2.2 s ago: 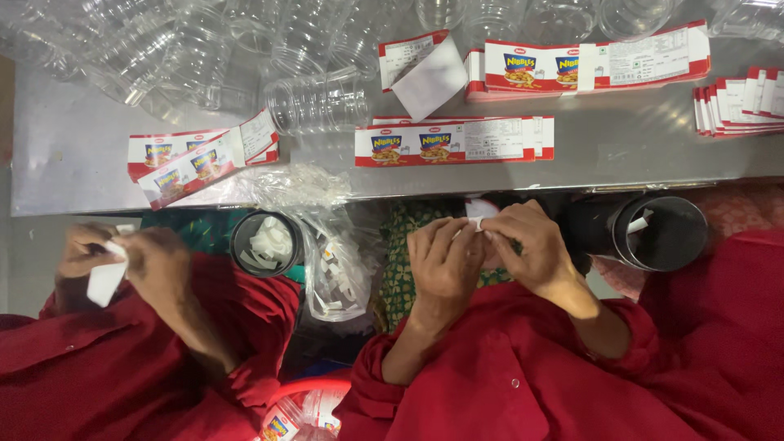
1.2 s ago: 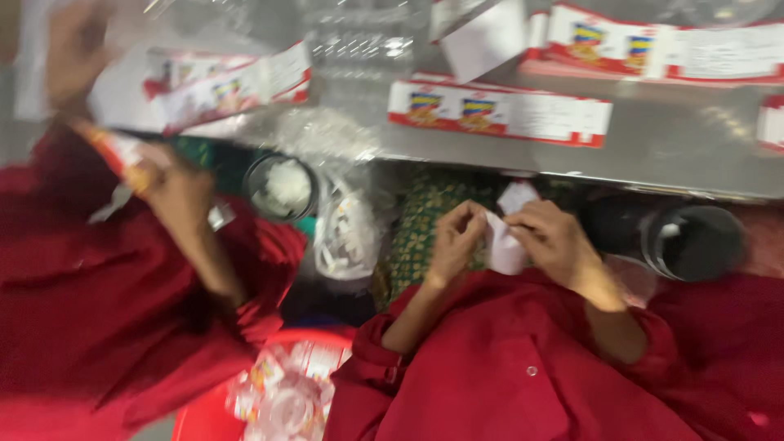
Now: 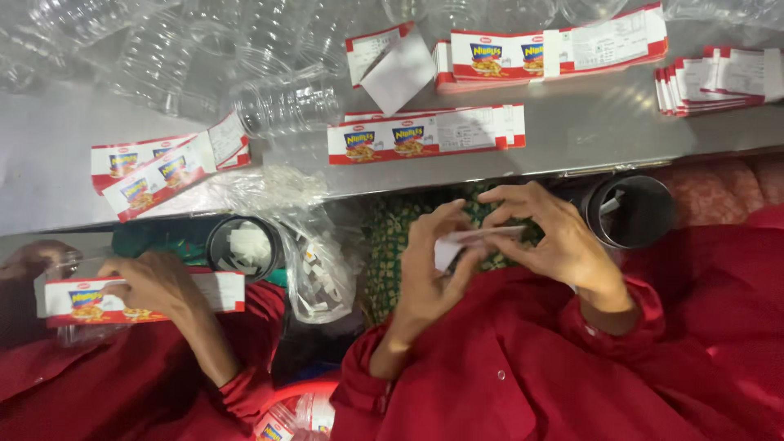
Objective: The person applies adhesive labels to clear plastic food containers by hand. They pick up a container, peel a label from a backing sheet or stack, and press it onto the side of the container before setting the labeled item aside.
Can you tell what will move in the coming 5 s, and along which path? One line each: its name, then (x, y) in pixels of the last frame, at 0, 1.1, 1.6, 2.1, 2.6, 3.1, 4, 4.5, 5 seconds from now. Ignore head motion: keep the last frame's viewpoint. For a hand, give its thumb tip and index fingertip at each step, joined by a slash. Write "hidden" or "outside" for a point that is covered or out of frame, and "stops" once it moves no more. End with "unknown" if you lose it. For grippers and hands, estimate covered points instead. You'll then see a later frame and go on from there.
red and white Nibbles label: (472, 243) (444, 246) (451, 250) (505, 231) (483, 230) (497, 245) (488, 266) (475, 269) (474, 261)
clear plastic jar: (288, 104) (288, 104) (288, 104) (288, 104) (288, 104) (275, 103) (449, 261) (456, 266) (465, 264)
left hand: (469, 249)/(446, 210) (433, 241)/(431, 235) (424, 237)/(432, 238) (363, 252)/(340, 233) (448, 259)/(445, 241) (276, 84)/(215, 115) (406, 237)/(418, 207) (441, 262)/(430, 210) (441, 266)/(431, 218)
right hand: (498, 240)/(503, 195) (453, 236)/(447, 233) (454, 238)/(449, 235) (521, 199)/(521, 212) (517, 233)/(514, 206) (543, 252)/(538, 244) (503, 261)/(497, 249) (487, 266)/(477, 255) (493, 245)/(497, 234)

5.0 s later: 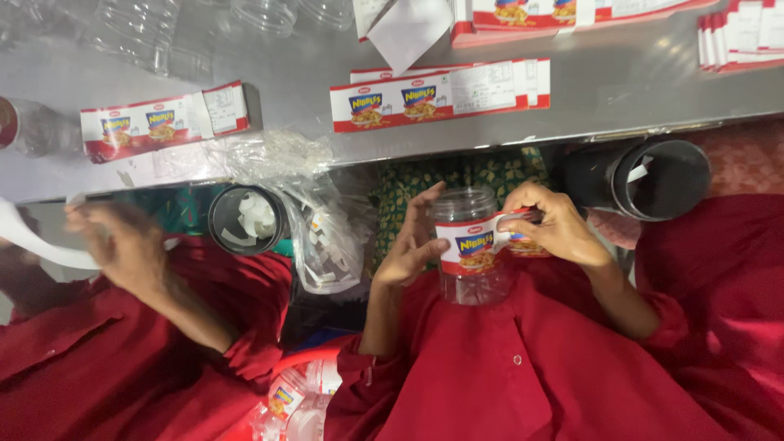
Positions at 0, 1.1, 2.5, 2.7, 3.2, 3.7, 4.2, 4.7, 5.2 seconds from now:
red and white Nibbles label: (480, 243) (450, 196) hidden hidden hidden hidden hidden hidden hidden
clear plastic jar: (470, 245) (441, 198) hidden hidden hidden hidden hidden hidden hidden
red and white Nibbles label: (409, 29) (409, 29) (493, 177) (485, 186) (476, 199) (478, 226) (517, 223) (488, 217) (594, 182)
red and white Nibbles label: hidden hidden hidden hidden hidden hidden (448, 260) (443, 253) (370, 46)
left hand: (447, 248)/(437, 196) (416, 225)/(417, 222) (468, 175)/(471, 166) (478, 191)/(477, 172) (470, 197)/(470, 179) (459, 208)/(457, 205) (330, 217)/(328, 210) (465, 187)/(475, 197) (496, 75)/(490, 57)
right hand: (501, 226)/(505, 214) (454, 161)/(472, 152) (511, 174)/(517, 167) (502, 181)/(506, 173) (485, 193)/(483, 183) (476, 207)/(471, 204) (510, 198)/(510, 197) (487, 203)/(488, 174) (635, 166)/(662, 132)

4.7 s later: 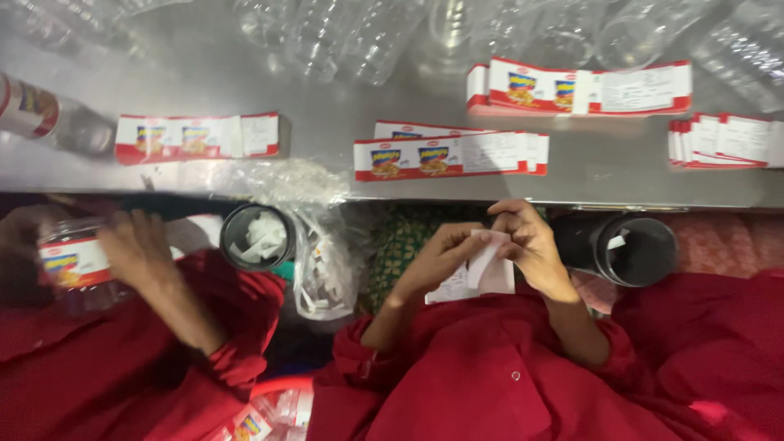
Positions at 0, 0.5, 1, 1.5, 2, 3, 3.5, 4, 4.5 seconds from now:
red and white Nibbles label: (492, 260) (595, 238) (470, 241) (518, 228) (483, 229) (482, 251) (476, 244) stops
red and white Nibbles label: (451, 287) (411, 100) (418, 95) stops
left hand: (475, 230)/(482, 240) (510, 138)/(506, 123) (435, 241)/(437, 238) (507, 231)/(503, 224) (485, 241)/(480, 224) (466, 251)/(463, 244) (468, 245)/(465, 241) stops
right hand: (494, 247)/(496, 221) (626, 227)/(649, 202) (525, 255)/(525, 223) (526, 247)/(547, 179) (506, 242)/(507, 233) (479, 248)/(476, 242) (482, 247)/(478, 242) (482, 244)/(477, 241) (475, 241)/(477, 241)

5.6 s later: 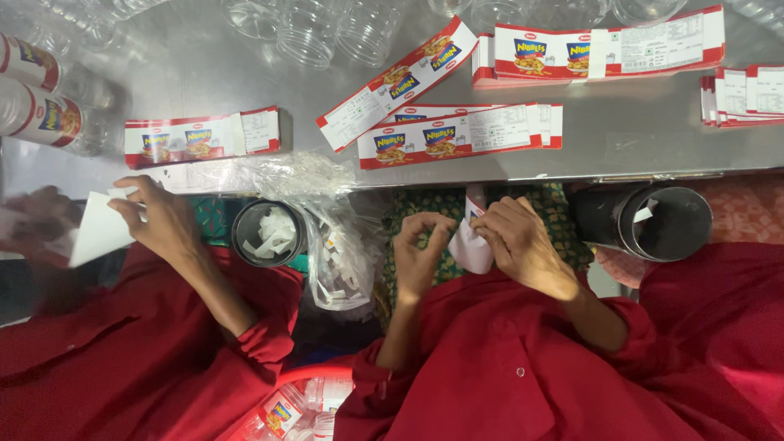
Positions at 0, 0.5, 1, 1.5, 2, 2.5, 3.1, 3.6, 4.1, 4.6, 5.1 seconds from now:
red and white Nibbles label: (473, 235) (481, 236) (497, 241) (483, 235) (504, 241) (494, 242) (484, 244) (489, 236) (568, 245) (552, 207) (535, 204)
clear plastic jar: (368, 27) (368, 27) (368, 27) (368, 27) (368, 27) (368, 27) (368, 27) (368, 27) (368, 27) (368, 27) (379, 10)
left hand: (446, 229)/(449, 225) (465, 235)/(462, 232) (331, 248)/(333, 254) (473, 233)/(457, 213) (487, 237)/(485, 231) (476, 239)/(473, 230) (426, 234)/(428, 231) (469, 246)/(464, 239) (341, 258)/(331, 241) (503, 226)/(492, 215) (377, 47)/(366, 47)
right hand: (480, 231)/(477, 229) (479, 232)/(478, 231) (516, 229)/(514, 222) (506, 235)/(503, 231) (506, 239)/(503, 230) (494, 235)/(493, 228) (494, 241)/(498, 234) (489, 241)/(489, 232) (606, 194)/(594, 212) (643, 174)/(652, 156) (583, 210)/(577, 203)

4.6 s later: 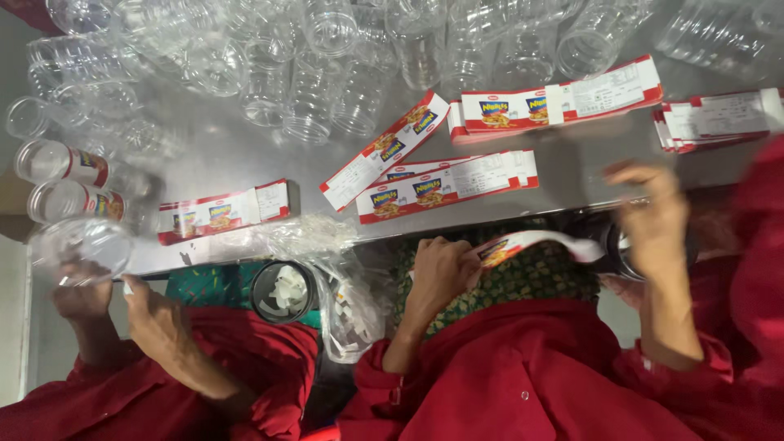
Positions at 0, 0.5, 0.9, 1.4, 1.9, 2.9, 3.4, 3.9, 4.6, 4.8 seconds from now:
red and white Nibbles label: (529, 245) (512, 244) (594, 236) (523, 295) (493, 303) (481, 301) (486, 290) (454, 212) (446, 259) (392, 314)
clear plastic jar: (360, 96) (354, 105) (410, 214) (440, 277) (436, 279) (439, 267) (461, 271) (415, 211) (375, 280) (341, 331)
left hand: (488, 267)/(477, 258) (361, 127)/(353, 128) (366, 202)/(368, 201) (414, 270)/(420, 250) (409, 273)/(424, 256) (454, 305)/(438, 259) (449, 308)/(434, 294) (425, 242)/(434, 242) (427, 281)/(427, 279) (383, 347)/(381, 327)
right hand: (595, 209)/(599, 193) (556, 245)/(548, 239) (607, 232)/(610, 225) (528, 284)/(523, 276) (502, 299)/(495, 292) (487, 296)/(479, 283) (496, 257)/(486, 242) (486, 259)/(490, 246) (450, 228)/(461, 223) (421, 208)/(426, 199)

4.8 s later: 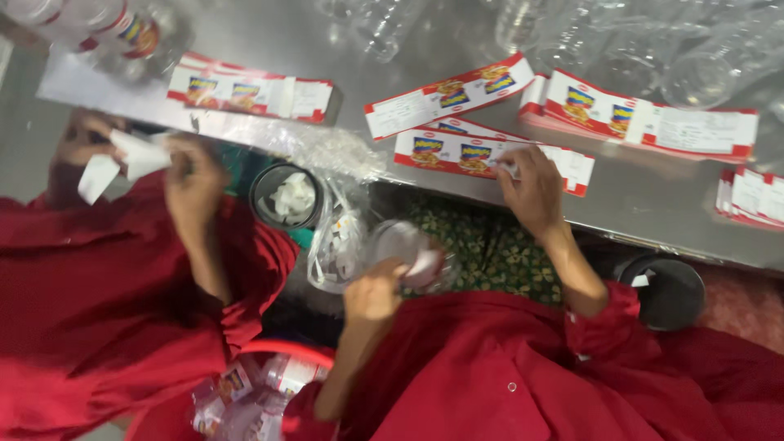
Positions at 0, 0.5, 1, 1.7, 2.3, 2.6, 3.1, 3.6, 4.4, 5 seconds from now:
red and white Nibbles label: (414, 257) (289, 423) hidden hidden hidden hidden hidden hidden hidden hidden
red and white Nibbles label: (448, 96) (457, 87) (445, 90) (412, 127) (457, 214) (503, 231) (518, 245) (516, 259) (548, 226) (515, 220)
clear plastic jar: (410, 256) (289, 423) hidden hidden hidden hidden hidden hidden hidden hidden
left hand: (392, 285)/(398, 265) (272, 382)/(279, 368) (420, 246)/(418, 231) (351, 195)/(311, 166) (457, 188)/(448, 169) (493, 206)/(495, 192) (500, 253)/(502, 242) (372, 212)/(381, 212) (511, 242)/(513, 197) (501, 216)/(495, 196)
right hand: (492, 167)/(503, 160) (411, 120)/(409, 84) (382, 134)/(386, 98) (379, 199)/(373, 168) (490, 204)/(487, 196) (523, 234)/(524, 222) (517, 255)/(512, 243) (539, 256)/(535, 247) (596, 237)/(622, 191) (547, 223)/(550, 213)

